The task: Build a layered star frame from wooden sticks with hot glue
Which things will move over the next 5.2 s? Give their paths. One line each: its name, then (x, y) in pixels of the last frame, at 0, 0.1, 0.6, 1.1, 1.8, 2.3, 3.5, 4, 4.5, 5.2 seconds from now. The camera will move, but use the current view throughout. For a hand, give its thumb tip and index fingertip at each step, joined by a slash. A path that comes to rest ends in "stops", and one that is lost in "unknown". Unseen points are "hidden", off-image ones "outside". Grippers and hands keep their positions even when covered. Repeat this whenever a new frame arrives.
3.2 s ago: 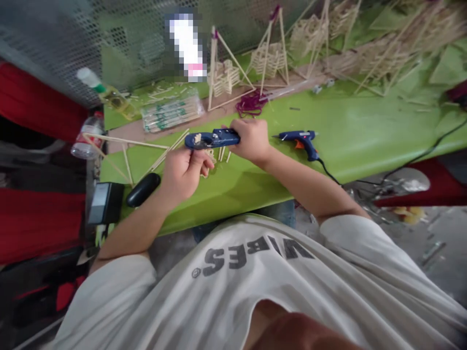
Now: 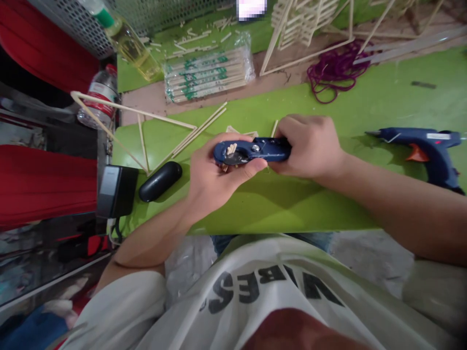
blue cutting pliers: (257, 150) (256, 150) (253, 135) (254, 133) (260, 139) (264, 139) (278, 138) (275, 141) (335, 60) hidden
bundle of short wooden sticks: (230, 153) (231, 153) (230, 131) (228, 129) (236, 130) (241, 136) (250, 147) (249, 148) (190, 95) (216, 133)
left hand: (277, 165)/(252, 146) (273, 160)/(251, 144) (231, 139)/(234, 153) (231, 133)/(230, 151) (234, 136)/(240, 150) (241, 144)/(243, 151) (242, 152)/(240, 157) (243, 158)/(236, 152) (179, 114)/(193, 124) (231, 125)/(215, 150)
right hand: (268, 155)/(273, 144) (268, 151)/(269, 140) (268, 150)/(276, 146) (252, 157)/(284, 162) (258, 158)/(284, 163) (269, 150)/(259, 132) (278, 154)/(268, 129) (278, 157)/(260, 134) (312, 103)/(318, 52) unknown

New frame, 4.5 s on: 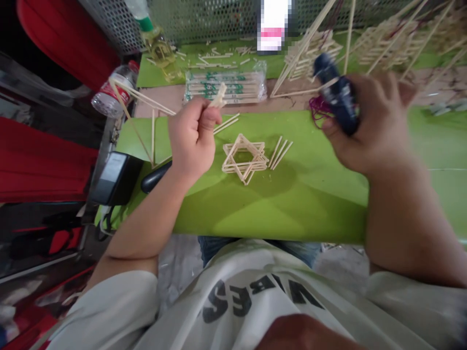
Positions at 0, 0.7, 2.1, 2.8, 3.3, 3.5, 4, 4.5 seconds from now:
blue cutting pliers: (337, 94) hidden (276, 165) (272, 161) (268, 162) (266, 164) (270, 157) (305, 114)
bundle of short wooden sticks: (217, 99) (232, 135) (250, 165) (251, 154) (243, 158) (238, 164) (239, 148) (213, 131)
left hand: (208, 112)/(211, 125) (248, 130)/(228, 151) (255, 159)/(256, 153) (245, 149)/(246, 148) (251, 153)/(247, 155) (252, 155)/(248, 160) (243, 140)/(242, 140) (244, 136)/(226, 156)

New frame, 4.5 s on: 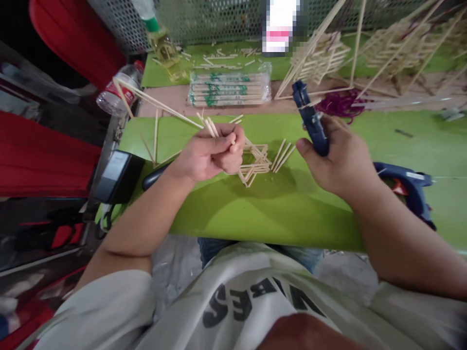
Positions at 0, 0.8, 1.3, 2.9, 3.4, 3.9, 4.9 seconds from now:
blue cutting pliers: (311, 119) (274, 167) (272, 168) (289, 136) (289, 134) (297, 129) (310, 127)
bundle of short wooden sticks: (217, 133) (250, 178) (248, 179) (184, 110) hidden hidden hidden
left hand: (248, 140)/(229, 158) (263, 204)/(250, 206) (263, 204)/(235, 205) (219, 119)/(207, 135) unknown
right hand: (298, 141)/(301, 122) (282, 175)/(267, 147) (284, 177)/(267, 150) (307, 154)/(305, 107) (302, 149)/(301, 120) (311, 146)/(316, 112) (321, 142)/(334, 106)

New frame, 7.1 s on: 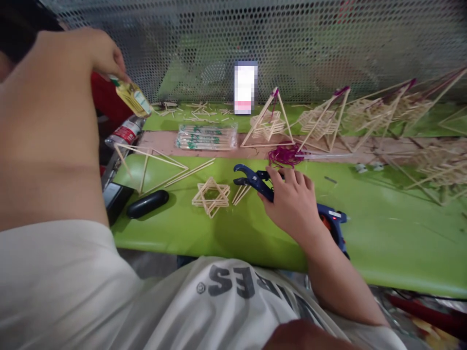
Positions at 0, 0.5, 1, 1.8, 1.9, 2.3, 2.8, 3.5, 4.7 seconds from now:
blue cutting pliers: (256, 181) (264, 171) (261, 168) (253, 170) (252, 169) (239, 181) (231, 192) (228, 195) (228, 195)
bottle of yellow liquid: (132, 97) (154, 109) stops
long wooden stick: (186, 171) (186, 171) (186, 171) (185, 177) (188, 173) (206, 144) (230, 156) (221, 179) (216, 180)
left hand: (130, 61)/(119, 72) (161, 72)/(147, 58) (180, 178)/(182, 180) (175, 179)/(173, 182) unknown
right hand: (264, 190)/(269, 168) (268, 183)/(275, 162) (264, 184)/(271, 161) (254, 185)/(262, 161) (253, 185)/(262, 161) (236, 194)/(243, 174) (230, 204)/(235, 186) (223, 210)/(236, 207) (224, 211)/(237, 209)

